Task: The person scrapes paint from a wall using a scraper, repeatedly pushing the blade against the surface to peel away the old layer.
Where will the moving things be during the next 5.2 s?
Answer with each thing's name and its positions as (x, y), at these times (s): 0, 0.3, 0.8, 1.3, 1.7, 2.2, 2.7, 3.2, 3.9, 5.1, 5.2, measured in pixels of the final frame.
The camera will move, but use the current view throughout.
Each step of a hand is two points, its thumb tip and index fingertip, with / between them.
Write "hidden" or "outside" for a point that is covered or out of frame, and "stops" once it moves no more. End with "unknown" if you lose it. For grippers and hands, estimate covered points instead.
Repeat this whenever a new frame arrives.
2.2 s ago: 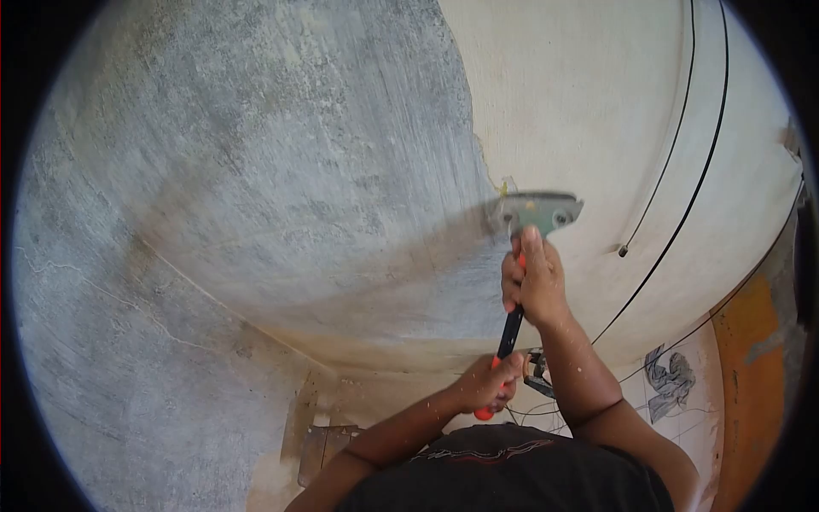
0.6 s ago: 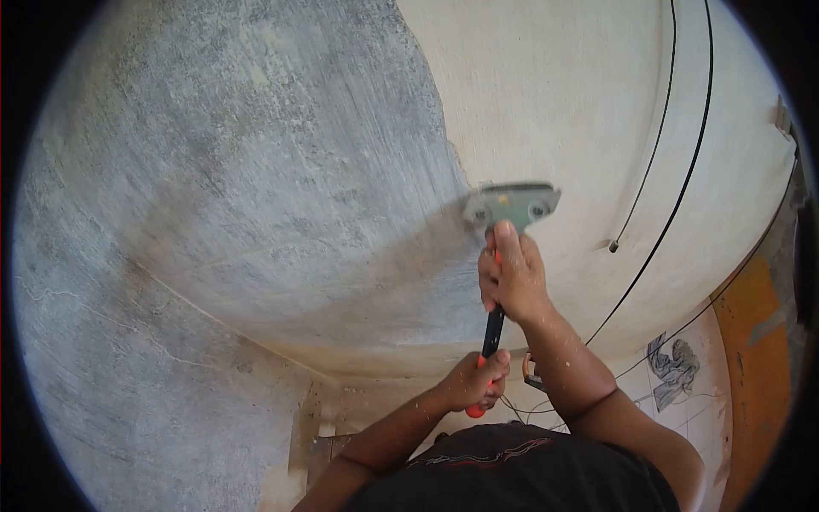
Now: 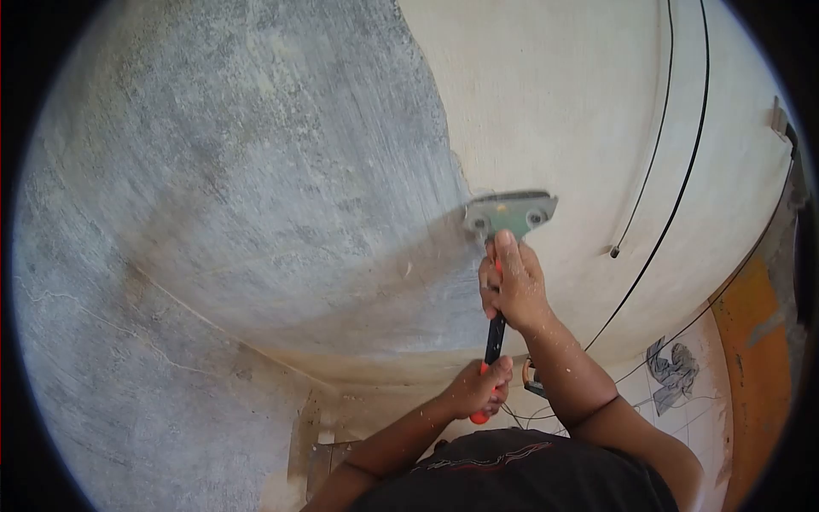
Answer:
paint scraper with black and orange handle: (499, 292) (500, 290) (498, 294) (501, 293) (501, 295) (502, 299) (504, 320) (509, 297) (510, 316) (514, 322) (513, 334)
left hand: (506, 354)/(497, 385) (507, 351)/(497, 383) (505, 354)/(494, 382) (509, 353)/(493, 382) (508, 355)/(494, 384) (510, 356)/(497, 385) (507, 368)/(495, 394) (514, 354)/(497, 377) (516, 368)/(501, 394) (511, 397)/(508, 390) (513, 406)/(511, 395)
right hand: (508, 230)/(491, 258) (506, 228)/(493, 258) (504, 229)/(490, 258) (513, 230)/(496, 257) (511, 235)/(497, 263) (510, 241)/(497, 268) (514, 268)/(499, 290) (526, 242)/(509, 264) (517, 265)/(507, 289) (508, 305)/(502, 289) (533, 293)/(489, 297)

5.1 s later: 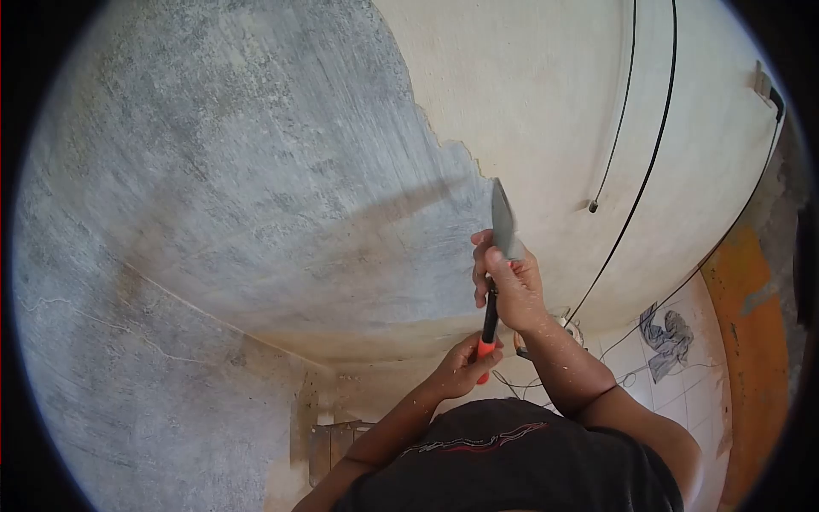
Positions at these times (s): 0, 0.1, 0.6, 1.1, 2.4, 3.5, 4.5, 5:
paint scraper with black and orange handle: (494, 275) (494, 287) (485, 265) (481, 271) (473, 249) (519, 260) stops
left hand: (498, 355)/(495, 349) (502, 365)/(499, 354) (486, 315)/(490, 333) (493, 322)/(494, 340) (488, 307)/(487, 322) (531, 320)/(530, 343) (532, 315)/(533, 340) (527, 313)/(526, 336)
right hand: (484, 253)/(478, 240) (508, 239)/(465, 248) (497, 211)/(470, 236) (485, 215)/(468, 249) (484, 185)/(463, 225) (527, 198)/(505, 232) (523, 199)/(502, 233) (530, 200)/(509, 227)

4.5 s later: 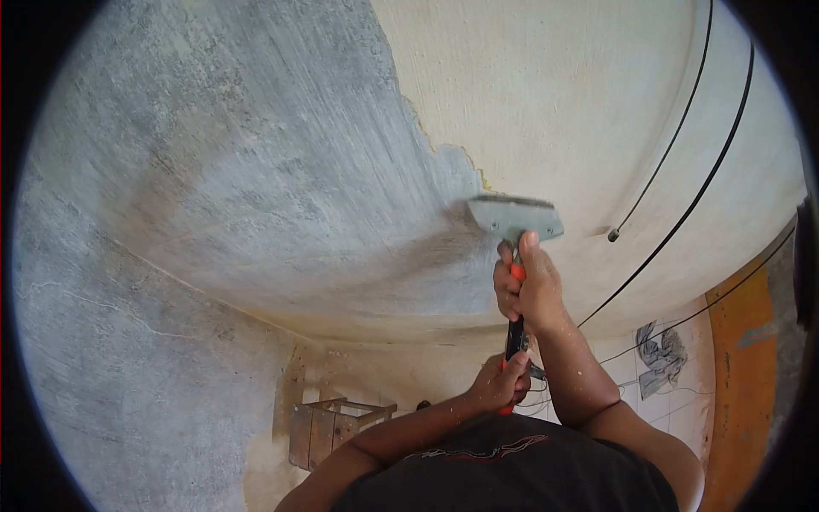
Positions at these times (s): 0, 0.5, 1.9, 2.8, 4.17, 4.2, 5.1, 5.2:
paint scraper with black and orange handle: (517, 292) (520, 286) (456, 296) (457, 286) (466, 274) (465, 274) (456, 305) (454, 285)
left hand: (522, 349)/(519, 374) (518, 345)/(513, 367) (465, 346)/(462, 367) (466, 345)/(459, 372) (468, 349)/(462, 379) (468, 348)/(462, 378) (470, 357)/(464, 388) (461, 345)/(457, 375)
right hand: (533, 225)/(502, 260) (542, 227)/(511, 254) (469, 235)/(443, 273) (479, 213)/(446, 256) unknown

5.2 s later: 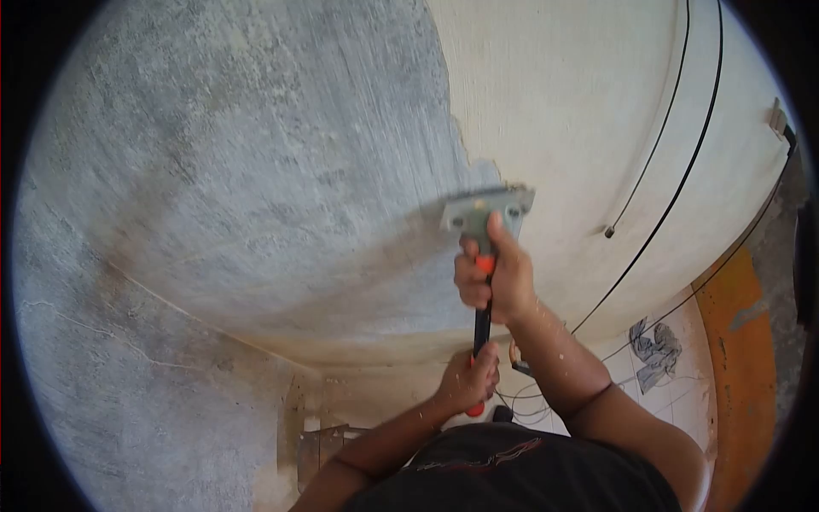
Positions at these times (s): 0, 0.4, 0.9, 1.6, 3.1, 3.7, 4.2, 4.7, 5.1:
paint scraper with black and orange handle: (484, 285) (481, 282) (483, 292) (485, 276) (496, 274) (486, 292) (488, 281) (487, 298) (499, 286)
left hand: (490, 342)/(488, 373) (487, 339)/(488, 371) (496, 349)/(496, 380) (492, 331)/(502, 341) (510, 239)/(509, 262) (498, 257)/(496, 275) (502, 246)/(497, 266) (499, 263)/(496, 281) (509, 252)/(506, 273)
right hand: (498, 214)/(475, 256) (498, 206)/(473, 249) (495, 215)/(475, 260) (501, 376)/(494, 343) (488, 362)/(484, 380) (486, 362)/(484, 380) (482, 357)/(472, 371) (487, 373)/(482, 386) (496, 369)/(491, 385)

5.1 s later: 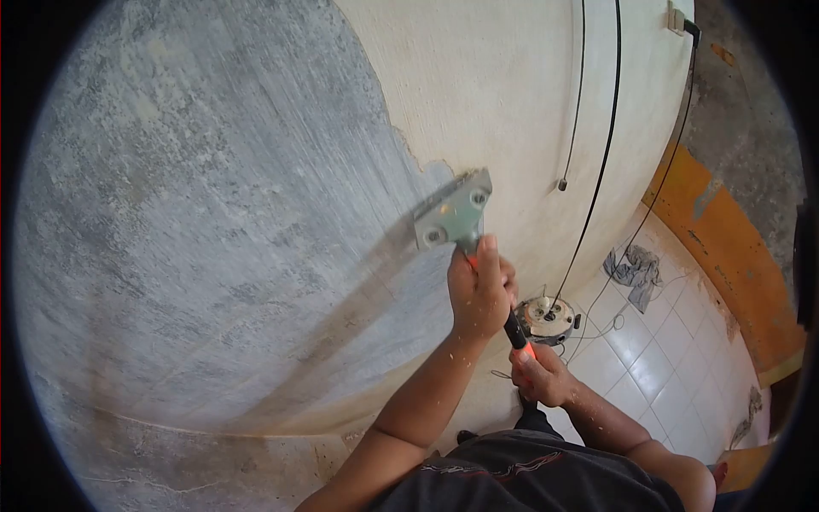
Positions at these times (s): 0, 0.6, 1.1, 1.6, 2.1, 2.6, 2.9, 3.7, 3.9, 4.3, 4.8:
paint scraper with black and orange handle: (488, 278) (484, 297) (486, 268) (482, 262) (486, 288) (480, 263) (482, 286) (473, 278) (464, 280) (462, 271) (463, 300)
left hand: (488, 241)/(491, 262) (482, 258)/(488, 277) (483, 228)/(490, 255) (477, 222)/(484, 255) (483, 245)/(490, 270) (476, 219)/(484, 250) (475, 240)/(483, 266) (469, 234)/(477, 254) (462, 235)/(472, 264) (457, 230)/(466, 256) (455, 257)/(465, 275)
right hand: (519, 354)/(519, 372) (520, 356)/(521, 371) (523, 346)/(523, 362) (522, 341)/(523, 356) (530, 354)/(534, 370) (525, 344)/(526, 364) (525, 357)/(531, 375) (525, 351)/(526, 368) (515, 357)/(514, 373) (506, 361)/(508, 381) (508, 369)/(510, 384)

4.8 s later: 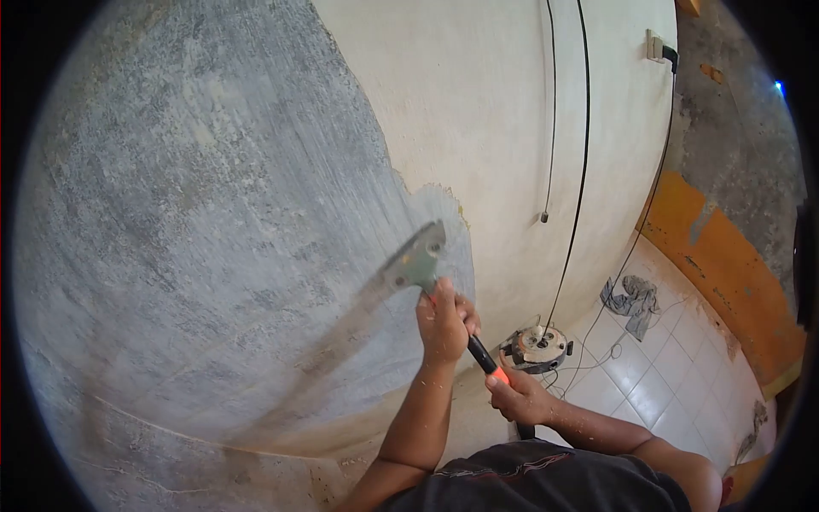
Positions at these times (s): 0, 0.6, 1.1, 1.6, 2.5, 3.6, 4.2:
paint scraper with black and orange handle: (450, 314) (437, 281) (440, 269) (447, 304) (442, 279) stops
left hand: (443, 275)/(452, 291) (436, 240)/(440, 266) (437, 231)/(445, 260) (444, 265)/(451, 288) (440, 243)/(447, 267) (435, 242)/(441, 267) (444, 243)/(449, 268)
right hand: (491, 376)/(495, 392) (474, 371)/(478, 395) (483, 360)/(485, 380) (488, 380)/(492, 397) (480, 366)/(483, 385) (480, 369)/(485, 386) (471, 366)/(474, 389)

